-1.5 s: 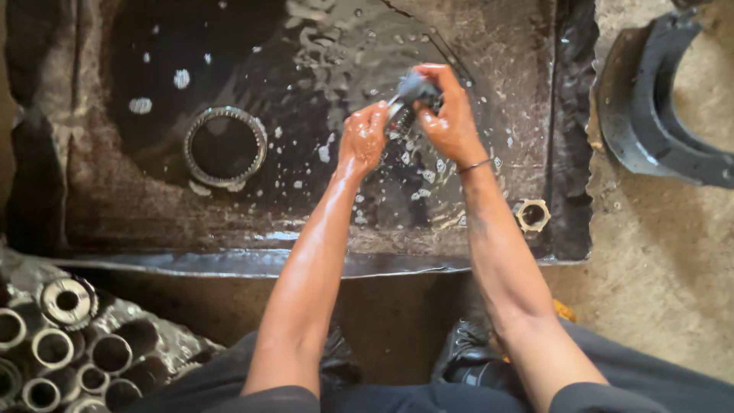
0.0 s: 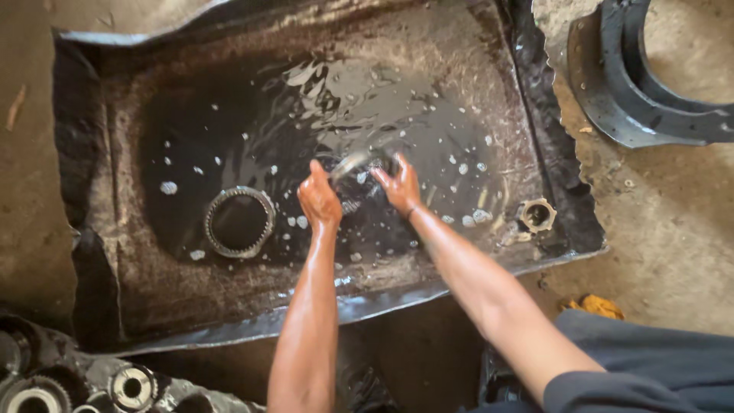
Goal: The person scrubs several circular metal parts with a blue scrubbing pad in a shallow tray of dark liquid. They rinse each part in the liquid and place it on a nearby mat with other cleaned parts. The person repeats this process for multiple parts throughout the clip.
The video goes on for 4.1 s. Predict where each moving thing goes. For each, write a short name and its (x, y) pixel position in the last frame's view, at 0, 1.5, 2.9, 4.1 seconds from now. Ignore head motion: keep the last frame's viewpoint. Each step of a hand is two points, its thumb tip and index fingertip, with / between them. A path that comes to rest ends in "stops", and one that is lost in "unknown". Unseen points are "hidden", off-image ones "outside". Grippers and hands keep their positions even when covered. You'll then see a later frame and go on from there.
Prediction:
toothed metal ring: (360, 178) (334, 165) (343, 153) (352, 156)
left hand: (315, 160)/(330, 179) (285, 159)/(295, 161) (339, 139)/(331, 153) (344, 142)/(335, 154)
right hand: (373, 164)/(383, 157) (360, 174)/(377, 160) (373, 169)/(366, 157) (358, 198)/(344, 186)

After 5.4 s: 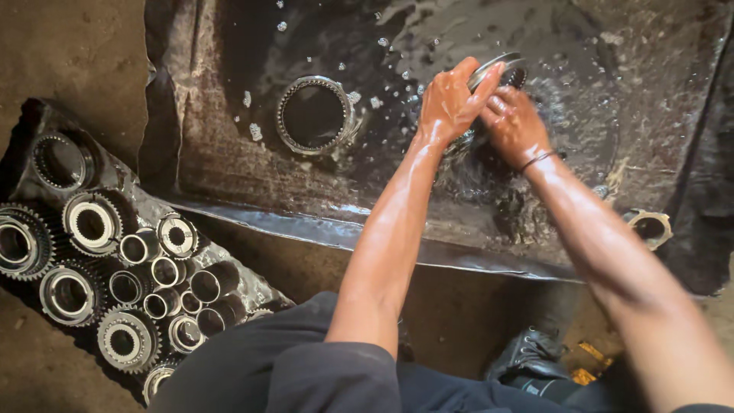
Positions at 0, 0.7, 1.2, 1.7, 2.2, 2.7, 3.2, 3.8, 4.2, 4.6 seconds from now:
toothed metal ring: (494, 83) (487, 60) (497, 85) (483, 96) (491, 79) (440, 129) (513, 72) (504, 70) (480, 113) (489, 92)
left hand: (498, 71)/(472, 84) (488, 60)/(466, 49) (518, 78)/(478, 75) (483, 76)/(459, 85) (490, 77)/(464, 90) (473, 87)/(437, 85) (525, 57)/(484, 65) (511, 52)/(474, 65) (528, 47)/(482, 22) (512, 64)/(475, 54)
right hand: (488, 128)/(473, 110) (486, 101)/(487, 86) (468, 132)/(463, 122) (446, 142)/(434, 123) (470, 138)/(462, 124) (450, 158)/(451, 153) (476, 126)/(470, 113) (476, 125)/(462, 114) (460, 146)/(457, 143) (496, 110)/(495, 102)

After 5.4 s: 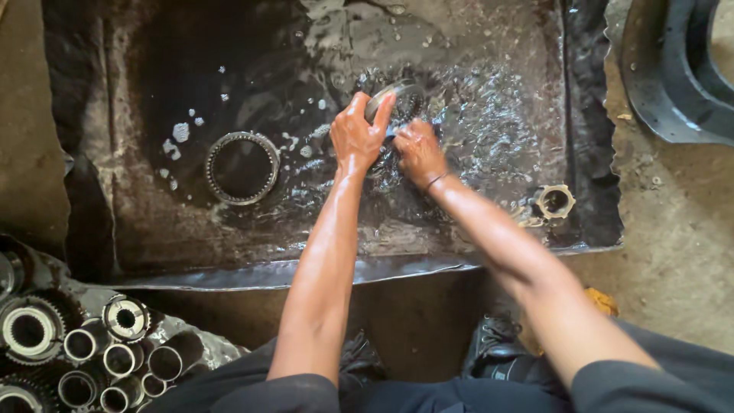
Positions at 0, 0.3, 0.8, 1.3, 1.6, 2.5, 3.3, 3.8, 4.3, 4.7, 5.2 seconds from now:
toothed metal ring: (396, 108) (383, 119) (368, 122) (393, 116) (364, 127) (358, 131) (362, 122) (382, 102) (373, 87) (372, 102) (369, 94)
blue scrubbing pad: (396, 133) (393, 127) (389, 116) (418, 103) (435, 96) (415, 119) (363, 82) (363, 19) (420, 92) (433, 85) (427, 79)
left hand: (391, 99)/(372, 110) (362, 112)/(352, 119) (361, 97)/(348, 110) (375, 103)/(359, 120) (347, 94)/(335, 121) (343, 93)/(333, 117) (358, 90)/(372, 87) (387, 76)/(393, 90) (375, 62)/(381, 74) (355, 61)/(366, 72) (351, 55)/(363, 67)
right hand: (399, 146)/(395, 143) (361, 168)/(352, 161) (391, 137)/(394, 135) (375, 154)/(368, 144) (432, 117)/(441, 96) (424, 113)/(445, 82) (351, 80)/(349, 75) (353, 24)/(370, 24) (421, 120)/(420, 84) (419, 101)/(439, 59) (413, 112)/(419, 77)

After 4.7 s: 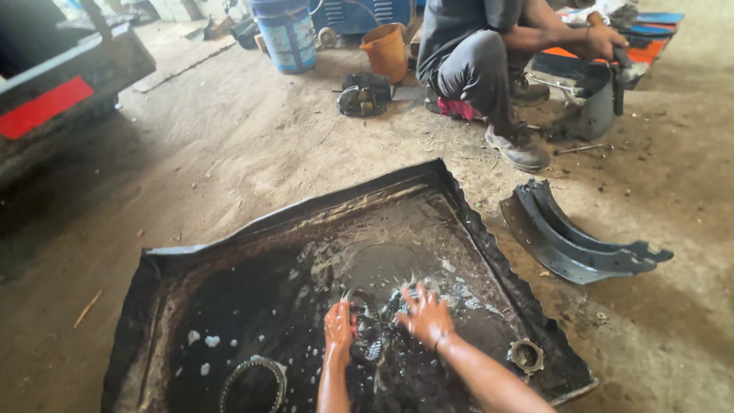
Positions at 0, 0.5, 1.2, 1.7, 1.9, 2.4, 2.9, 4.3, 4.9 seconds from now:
toothed metal ring: (364, 327) (360, 322) (373, 332) (367, 345) (366, 340) (380, 310) (379, 322) (371, 293) (387, 286)
blue scrubbing pad: (404, 302) (399, 299) (350, 303) (342, 291) (362, 289) (405, 315) (427, 342) stops
left hand: (345, 301)/(355, 307) (342, 298)/(352, 304) (355, 301)/(365, 299) (370, 304)/(374, 305) (376, 308)/(379, 311) (379, 314)/(364, 302) (371, 317)/(363, 303) (355, 283)/(345, 282) (362, 290)/(355, 301)
right hand: (400, 317)/(403, 284) (399, 327)/(396, 301) (358, 305)/(343, 286) (339, 297)/(342, 292) (360, 289)/(360, 289) (404, 313)/(413, 297) (386, 319)/(386, 304) (395, 265)/(402, 260) (414, 258)/(422, 261)

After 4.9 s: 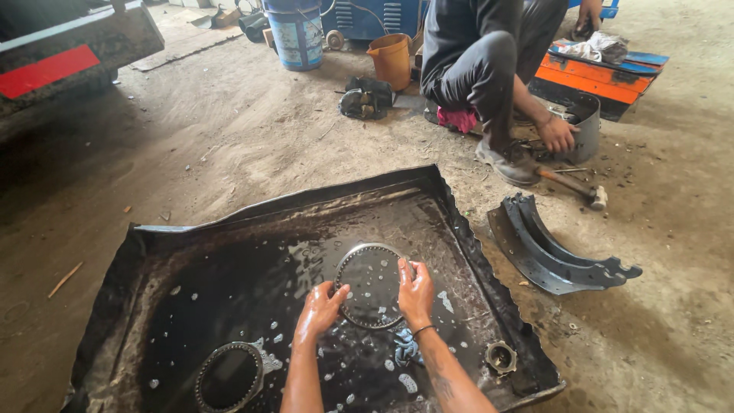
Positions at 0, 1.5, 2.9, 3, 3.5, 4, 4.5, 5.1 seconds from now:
toothed metal ring: (373, 286) (377, 292) (331, 294) (331, 296) (332, 307) (322, 303) (304, 316) (311, 315)
blue scrubbing pad: (407, 346) (407, 346) (407, 346) (407, 346) (407, 346) (407, 346) (394, 328) (365, 339)
left hand: (348, 287)/(340, 297) (355, 291)/(348, 305) (318, 278)/(305, 271) (317, 280)/(304, 275) (315, 286)/(307, 279) (310, 290)/(302, 282) (299, 301)/(294, 289) (303, 303)/(298, 291)
right hand: (402, 261)/(409, 265) (408, 271)/(411, 276) (354, 288)/(349, 298) (352, 291)/(346, 301) (350, 303)/(345, 310) (346, 308)/(350, 313) (381, 353)/(382, 335) (360, 341)/(355, 337)

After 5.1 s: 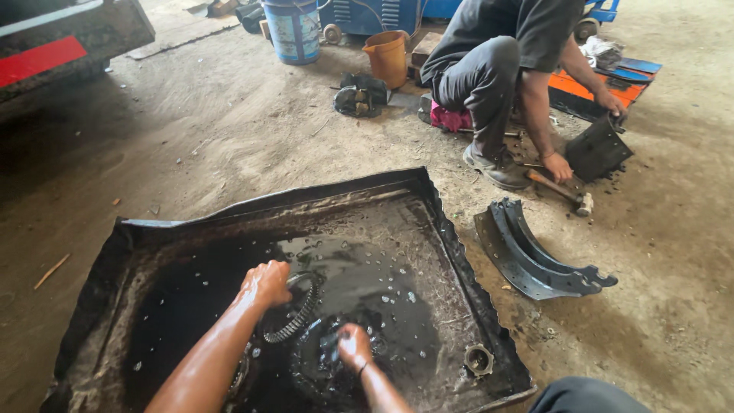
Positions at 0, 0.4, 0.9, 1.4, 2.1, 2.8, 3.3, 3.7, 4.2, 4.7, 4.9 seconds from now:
toothed metal ring: (290, 307) (296, 320) (319, 312) (318, 306) (317, 297) (325, 280) (315, 292) (306, 299) (278, 313) outside hidden
blue scrubbing pad: (344, 335) (321, 291) (325, 284) (338, 281) (375, 328) (375, 328) (375, 328) (375, 328) hidden hidden hidden
left hand: (284, 295)/(280, 283) (298, 309)/(297, 296) (339, 335)/(342, 326) (340, 325)/(342, 317) (319, 295)/(316, 280) (320, 257)/(304, 257) (312, 270)/(299, 263) (301, 279)/(288, 284) (259, 302)/(256, 298) outside outside
right hand: (341, 338)/(337, 333) (326, 267)/(327, 282) (315, 275)/(322, 286) (328, 270)/(335, 282) (347, 288)/(350, 280) (372, 284)/(341, 293) (362, 295)/(333, 310) (357, 293)/(331, 315) (320, 314)/(297, 339) (346, 332)/(342, 338) (347, 331)/(346, 340)

